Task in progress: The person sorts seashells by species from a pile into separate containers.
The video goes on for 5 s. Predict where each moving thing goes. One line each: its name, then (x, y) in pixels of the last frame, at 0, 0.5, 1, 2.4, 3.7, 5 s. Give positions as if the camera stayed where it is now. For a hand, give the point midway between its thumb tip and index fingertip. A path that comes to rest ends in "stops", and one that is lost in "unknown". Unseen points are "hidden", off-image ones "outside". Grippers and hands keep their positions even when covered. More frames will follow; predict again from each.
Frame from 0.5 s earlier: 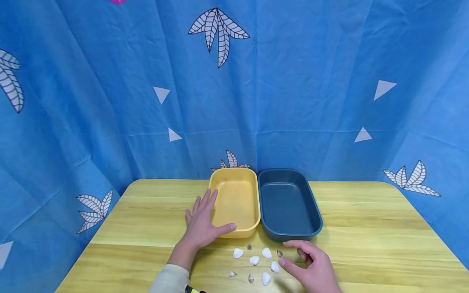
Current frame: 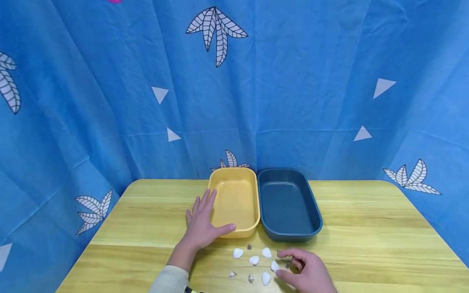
small white clam shell: (275, 266) (275, 266) (275, 266) (276, 265) (261, 230) (243, 188)
right hand: (277, 263) (274, 265) (272, 266) (275, 265) (260, 229) (245, 188)

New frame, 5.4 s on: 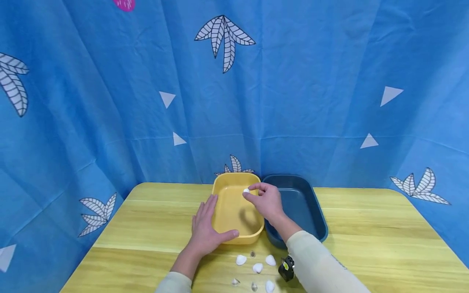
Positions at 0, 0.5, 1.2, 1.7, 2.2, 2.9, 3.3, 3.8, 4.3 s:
small white clam shell: (246, 191) (246, 191) (241, 214) stops
right hand: (248, 191) (248, 192) (248, 193) (250, 193) (254, 200) (262, 226) (268, 244) (270, 263) (271, 273)

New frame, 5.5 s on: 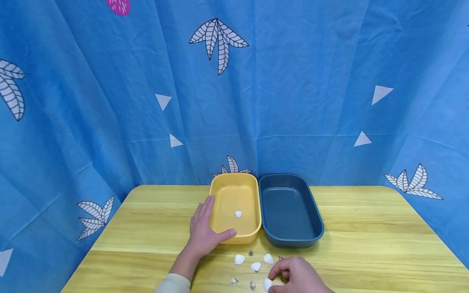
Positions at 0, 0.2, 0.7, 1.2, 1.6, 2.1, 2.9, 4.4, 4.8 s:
white clam shell: (267, 285) (267, 285) (266, 285) (266, 286) (267, 285) (269, 282) (263, 260) (243, 192) (242, 190)
right hand: (270, 284) (270, 284) (268, 283) (268, 284) (270, 284) (271, 281) (264, 260) (246, 192) (245, 189)

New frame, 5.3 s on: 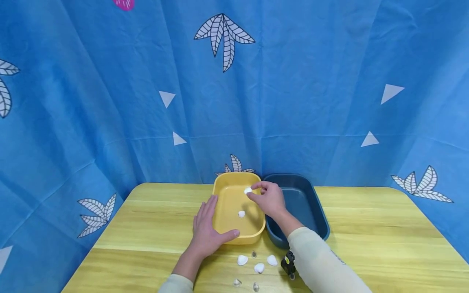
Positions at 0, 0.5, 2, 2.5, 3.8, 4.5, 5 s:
white clam shell: (248, 190) hidden (255, 212) stops
white clam shell: (272, 260) (272, 260) (272, 260) (272, 260) (272, 260) (272, 267) (272, 270)
right hand: (251, 191) (252, 192) (255, 201) (260, 225) (271, 262) (273, 268) (272, 271)

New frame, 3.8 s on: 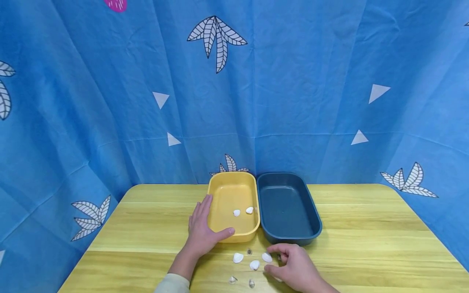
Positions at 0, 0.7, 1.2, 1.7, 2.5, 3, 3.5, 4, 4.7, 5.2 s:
white clam shell: (267, 257) (267, 264) (267, 267) (267, 269) (268, 271) (265, 260) (256, 236) (247, 210) (239, 188) (238, 187)
right hand: (265, 259) (268, 264) (267, 268) (267, 270) (267, 272) (264, 260) (256, 236) (247, 210) (240, 188) (239, 187)

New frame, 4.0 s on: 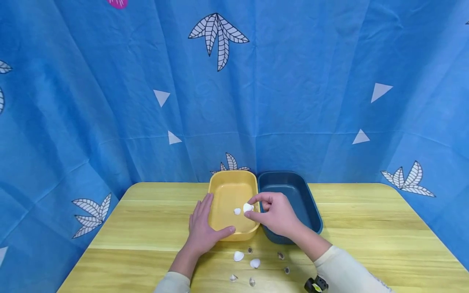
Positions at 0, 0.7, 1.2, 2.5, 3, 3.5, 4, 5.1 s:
white clam shell: (248, 208) (240, 186) (239, 185) (238, 200) stops
right hand: (248, 208) (241, 186) (239, 185) (242, 185) (243, 200) (248, 227) (253, 254) (256, 265)

